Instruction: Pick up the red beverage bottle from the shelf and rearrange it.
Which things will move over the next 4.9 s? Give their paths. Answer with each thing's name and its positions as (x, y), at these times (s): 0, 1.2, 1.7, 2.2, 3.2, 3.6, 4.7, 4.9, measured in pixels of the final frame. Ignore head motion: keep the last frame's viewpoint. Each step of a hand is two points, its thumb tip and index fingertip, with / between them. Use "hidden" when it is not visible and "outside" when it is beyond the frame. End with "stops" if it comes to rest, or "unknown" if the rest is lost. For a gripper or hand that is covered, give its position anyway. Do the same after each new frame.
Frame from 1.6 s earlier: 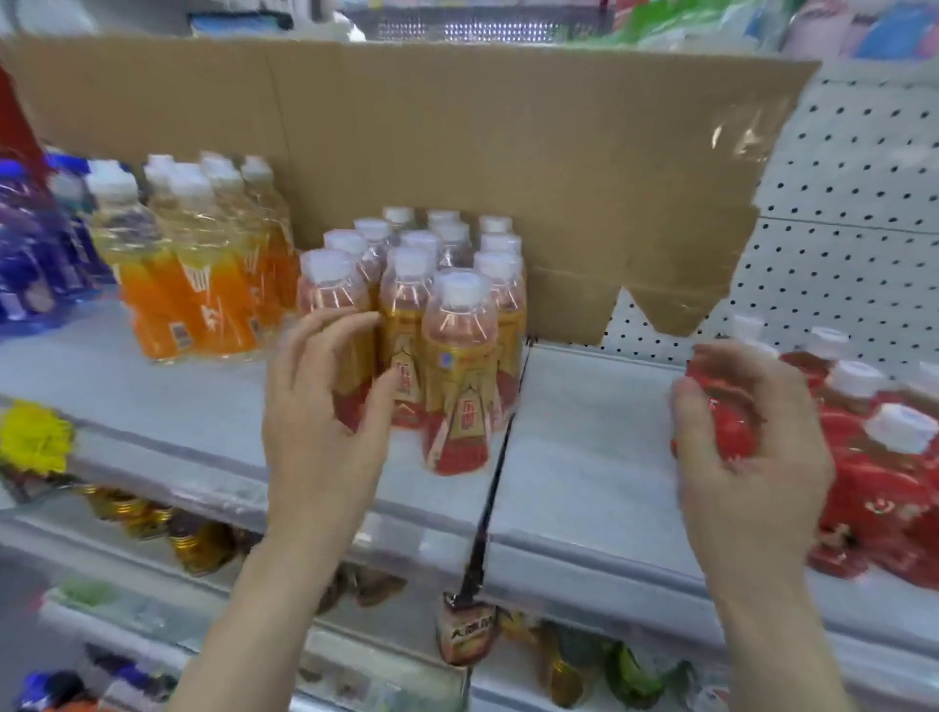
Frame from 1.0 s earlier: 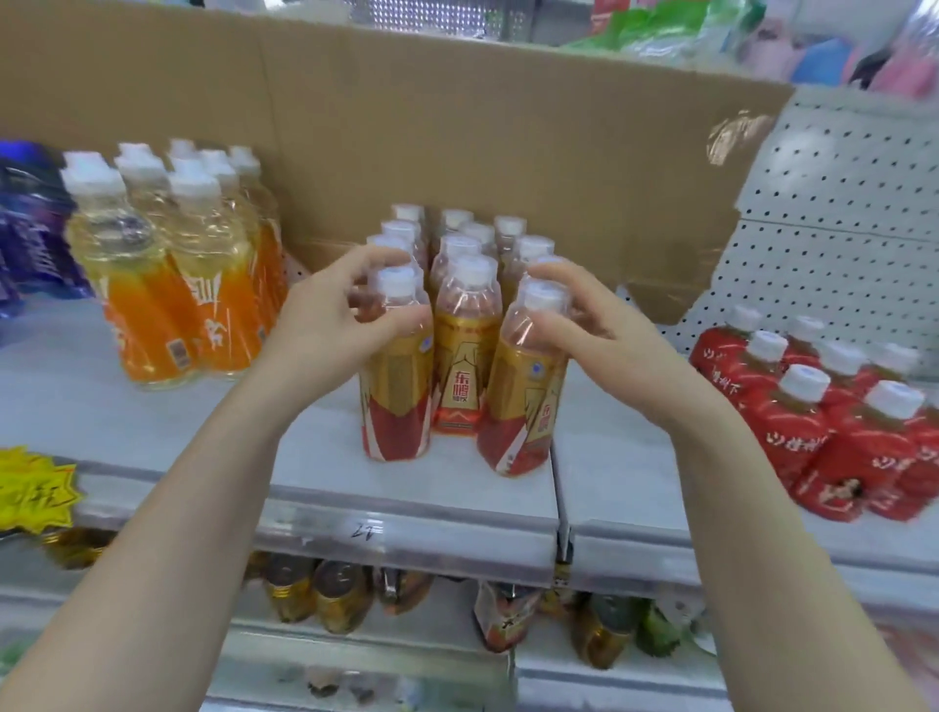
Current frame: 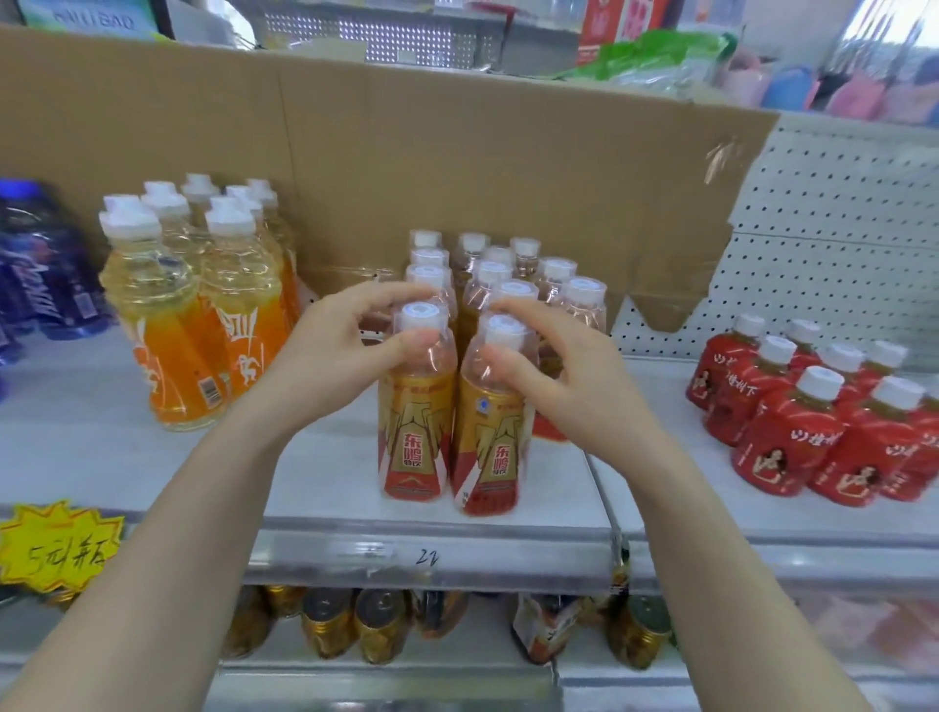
brown drink bottle with gold label: (417, 407) (402, 442) (389, 428) stops
brown drink bottle with gold label: (493, 420) (473, 412) stops
brown drink bottle with gold label: (572, 345) (555, 421) (549, 411) stops
brown drink bottle with gold label: (552, 294) (552, 294) (552, 294) (582, 354) (627, 421) stops
brown drink bottle with gold label: (428, 294) (428, 294) (428, 294) (428, 294) (428, 294) (429, 313) (435, 319) (431, 330)
brown drink bottle with gold label: (512, 311) (512, 311) (512, 311) (512, 311) (512, 311) (514, 313) (490, 327) (490, 327)
brown drink bottle with gold label: (499, 264) (499, 264) (499, 264) (499, 264) (499, 264) (499, 264) (543, 309) (563, 313)
left hand: (437, 333)/(439, 290) (503, 406)/(496, 300) (502, 401)/(486, 303) (495, 368)/(473, 303) (428, 242)/(440, 223) (437, 291)/(456, 264) (485, 278)/(506, 276) (478, 285)/(502, 279)
right hand: (488, 346)/(491, 303) (573, 375)/(554, 321) (607, 276)/(605, 245) (576, 310)/(580, 284) (622, 259)/(599, 246) (503, 301)/(477, 288) (542, 288)/(543, 268) (538, 291)/(550, 290)

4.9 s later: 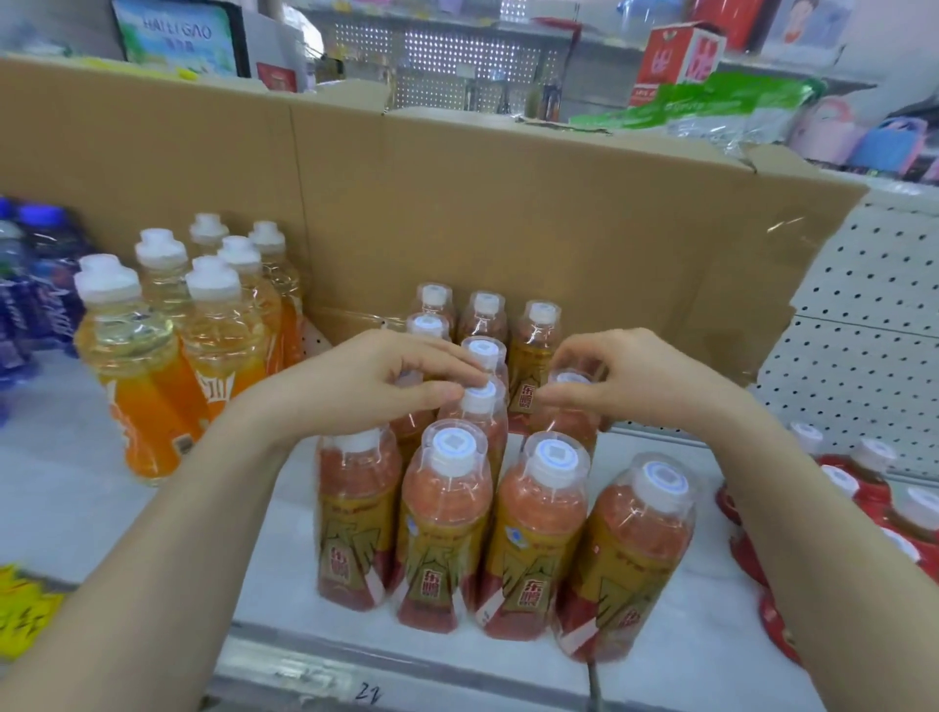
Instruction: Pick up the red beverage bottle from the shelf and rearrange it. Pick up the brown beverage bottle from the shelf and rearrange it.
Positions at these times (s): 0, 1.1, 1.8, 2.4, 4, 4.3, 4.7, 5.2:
brown drink bottle with gold label: (627, 559) (627, 559) (627, 559) (627, 559) (627, 559) (627, 559) (627, 559) (609, 540)
brown drink bottle with gold label: (408, 426) (405, 416) (400, 405) stops
brown drink bottle with gold label: (534, 357) (531, 360) (612, 437) (624, 432) stops
brown drink bottle with gold label: (434, 311) (434, 311) (434, 311) (436, 312) (549, 366) stops
brown drink bottle with gold label: (484, 323) (484, 323) (484, 323) (484, 323) (653, 360) (626, 381) (613, 388) (613, 388)
left hand: (459, 391)/(490, 383) (460, 403)/(488, 377) (460, 403)/(479, 383) (434, 290)/(446, 268) unknown
right hand: (535, 395)/(552, 388) (529, 340)/(541, 303) (617, 412)/(607, 381) (519, 322)/(485, 282) (631, 370)/(659, 327) (624, 416)/(625, 361) (774, 449)/(770, 396) (645, 507)/(670, 430)

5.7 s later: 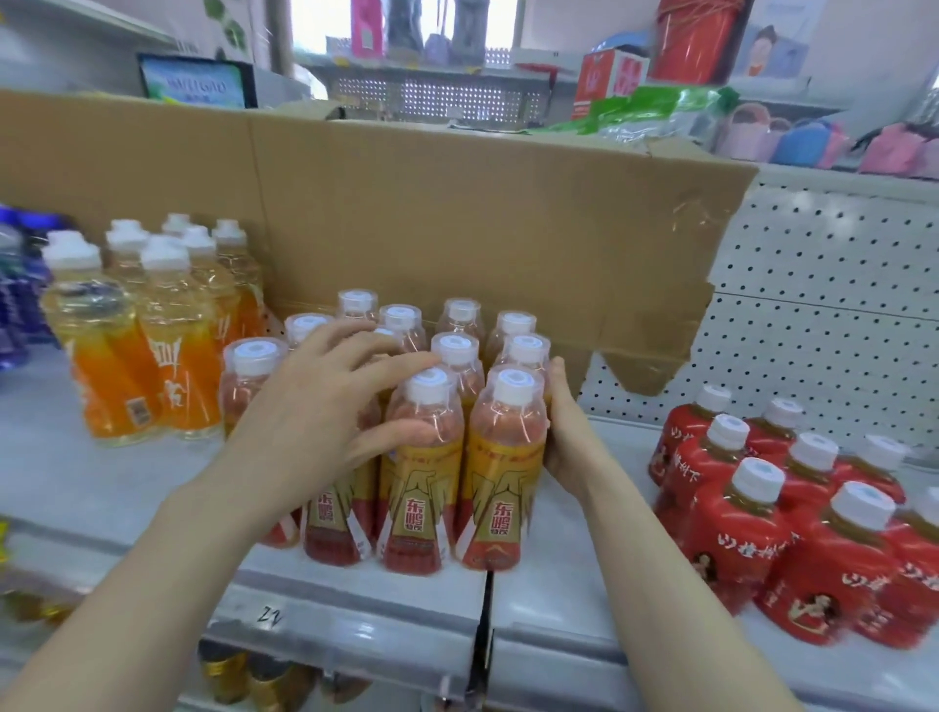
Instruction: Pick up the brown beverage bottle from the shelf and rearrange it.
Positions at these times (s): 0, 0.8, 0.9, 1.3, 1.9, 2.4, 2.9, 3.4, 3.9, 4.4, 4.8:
brown drink bottle with gold label: (260, 433) (275, 430) (277, 430) (306, 406) (311, 410) (305, 401) (312, 390) stops
brown drink bottle with gold label: (339, 492) (361, 452) (364, 449) (387, 430) (383, 434) (372, 432) (373, 417) (375, 407) stops
brown drink bottle with gold label: (420, 473) (428, 470) (431, 468) (449, 445) (452, 447) (442, 443) (440, 430) (449, 428) stops
brown drink bottle with gold label: (500, 470) (496, 473) (493, 466) (504, 443) (513, 447) (500, 443) (497, 430) (493, 435) (493, 435) (493, 435) (504, 425)
brown drink bottle with gold label: (307, 345) (319, 350) (319, 348) (335, 328) stops
brown drink bottle with gold label: (521, 370) (525, 373) (520, 370) (513, 350) stops
left hand: (432, 425)/(430, 358) (367, 491)/(212, 377) (384, 521)/(218, 390) (399, 501)/(265, 371) (375, 487)/(262, 361) (390, 494)/(250, 364) (388, 465)/(265, 359) (390, 448)/(277, 342) (436, 499)/(420, 367) (430, 507)/(419, 368) (427, 502)/(420, 375)
right hand: (556, 349)/(509, 377) (433, 466)/(535, 398) (368, 526)/(536, 415) (393, 500)/(544, 404) (470, 444)/(520, 379) (417, 489)/(529, 387) (411, 481)/(527, 391) (557, 347)/(567, 333) (509, 308)/(520, 310) (498, 362)/(545, 326) (479, 420)/(535, 355)

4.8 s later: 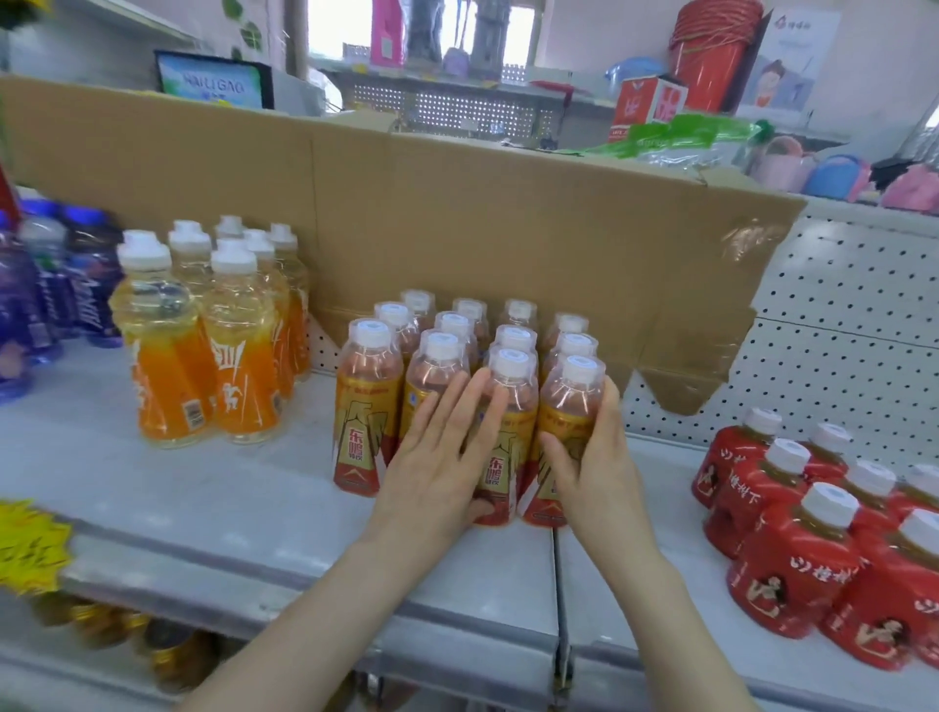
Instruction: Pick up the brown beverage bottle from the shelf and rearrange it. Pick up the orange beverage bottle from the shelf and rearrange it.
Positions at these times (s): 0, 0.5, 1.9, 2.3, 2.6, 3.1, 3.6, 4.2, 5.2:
orange sports drink bottle: (195, 275) (195, 275) (195, 275) (176, 279) (152, 271) (196, 304) stops
orange sports drink bottle: (270, 294) (270, 294) (270, 294) (255, 291) (234, 290) (222, 281) stops
orange sports drink bottle: (230, 239) (230, 239) (230, 239) (230, 239) (230, 239) (232, 268) (239, 281) stops
orange sports drink bottle: (292, 289) (292, 289) (292, 289) (292, 289) (292, 289) (281, 278) (263, 258) stops
blue Mizone bottle: hidden outside outside outside outside outside outside outside (67, 309)
left hand: (490, 516)/(493, 390) (179, 408)/(124, 331) (68, 226)/(122, 229) (180, 246)/(201, 231) (156, 226)/(187, 220) (221, 264)/(238, 239) (59, 252)/(154, 271) (62, 349)/(70, 303) outside
right hand: (545, 436)/(601, 374) (327, 421)/(350, 354) (249, 242)/(277, 229) (241, 242)/(256, 241) (230, 235)/(240, 247) (269, 237)/(285, 236) (157, 276)/(237, 262) (145, 316)/(230, 280) (67, 264)/(119, 229)

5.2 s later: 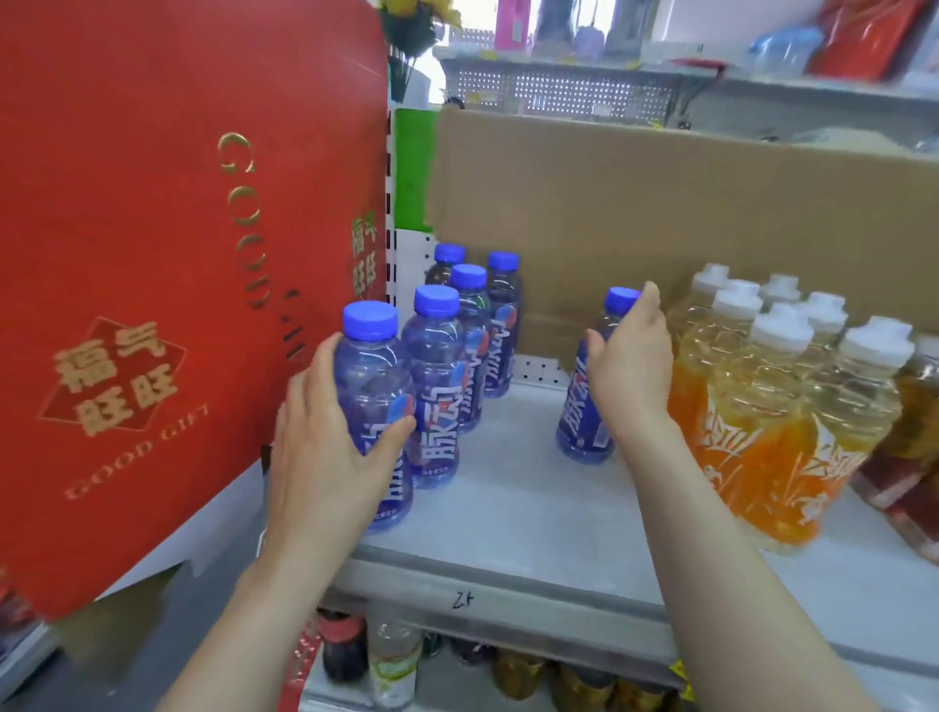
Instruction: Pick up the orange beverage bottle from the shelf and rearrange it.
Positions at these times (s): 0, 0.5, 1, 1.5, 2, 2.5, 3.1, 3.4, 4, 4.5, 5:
blue Mizone bottle: (374, 418) (378, 420) (390, 414) (397, 411) (403, 412) stops
blue Mizone bottle: (433, 388) (432, 382) (442, 341) stops
blue Mizone bottle: (468, 349) (468, 349) (466, 351) (443, 347) (451, 350) (487, 382) (484, 380) (484, 380) (484, 380) (484, 380) (506, 381)
blue Mizone bottle: (499, 326) (499, 326) (499, 326) (499, 326) (499, 326) (499, 326) (499, 326) (500, 292) (534, 313) stops
blue-capped bottle with lime label: (445, 282) (445, 282) (445, 282) (445, 282) (445, 282) (445, 282) (445, 282) (445, 282) (451, 295) (462, 304) (482, 303)
left hand: (407, 422)/(343, 337) (402, 421)/(365, 343) (416, 423)/(378, 335) (424, 413)/(383, 335) (438, 425)/(392, 349) (440, 429)/(393, 348) (438, 421)/(397, 353) (439, 427)/(399, 353) (444, 415)/(407, 342) (454, 425)/(397, 338) (458, 448)/(422, 387)
right hand: (591, 329)/(646, 288) (420, 319)/(440, 287) (452, 287)/(465, 263) (426, 283)/(435, 263) (440, 283)/(444, 264) (487, 307)/(490, 282) (510, 245)/(504, 236) (486, 273)/(498, 263) (442, 265)/(447, 245) (454, 285)/(454, 262) (512, 323)/(519, 287)

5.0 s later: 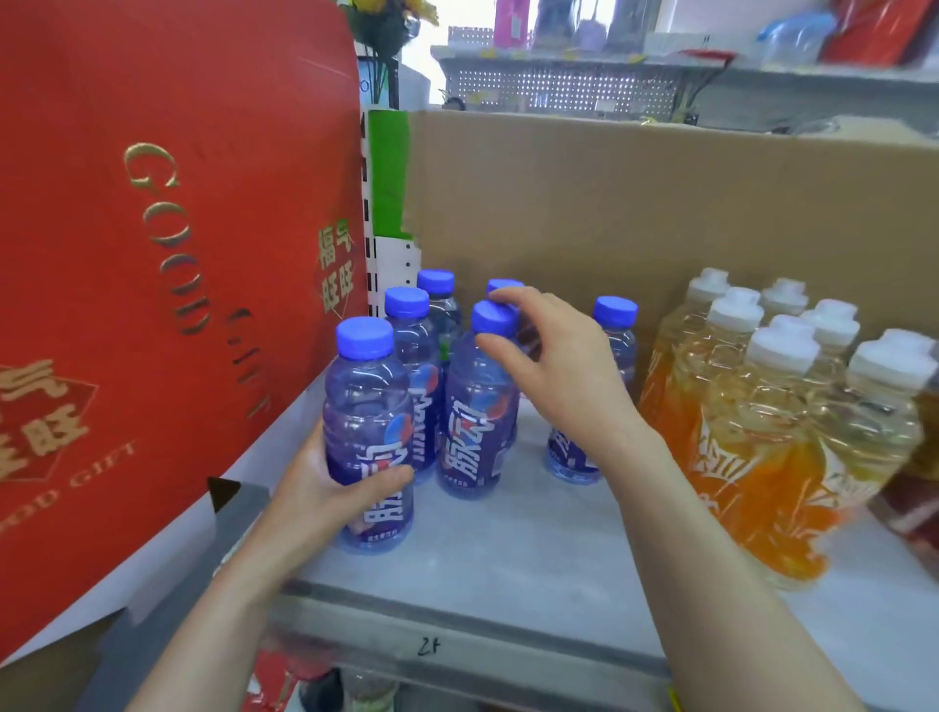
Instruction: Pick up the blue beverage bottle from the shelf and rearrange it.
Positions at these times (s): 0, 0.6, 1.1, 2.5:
blue Mizone bottle: (368, 436) (395, 440) (398, 441) (401, 429)
blue Mizone bottle: (594, 391) (594, 391) (559, 454) (485, 438)
left hand: (416, 483)/(387, 410) (429, 491)/(391, 396) (419, 465)/(389, 378) (422, 487)/(392, 392)
right hand: (483, 340)/(492, 299) (550, 328)/(574, 280) (546, 407)/(562, 328) (479, 419)/(535, 333)

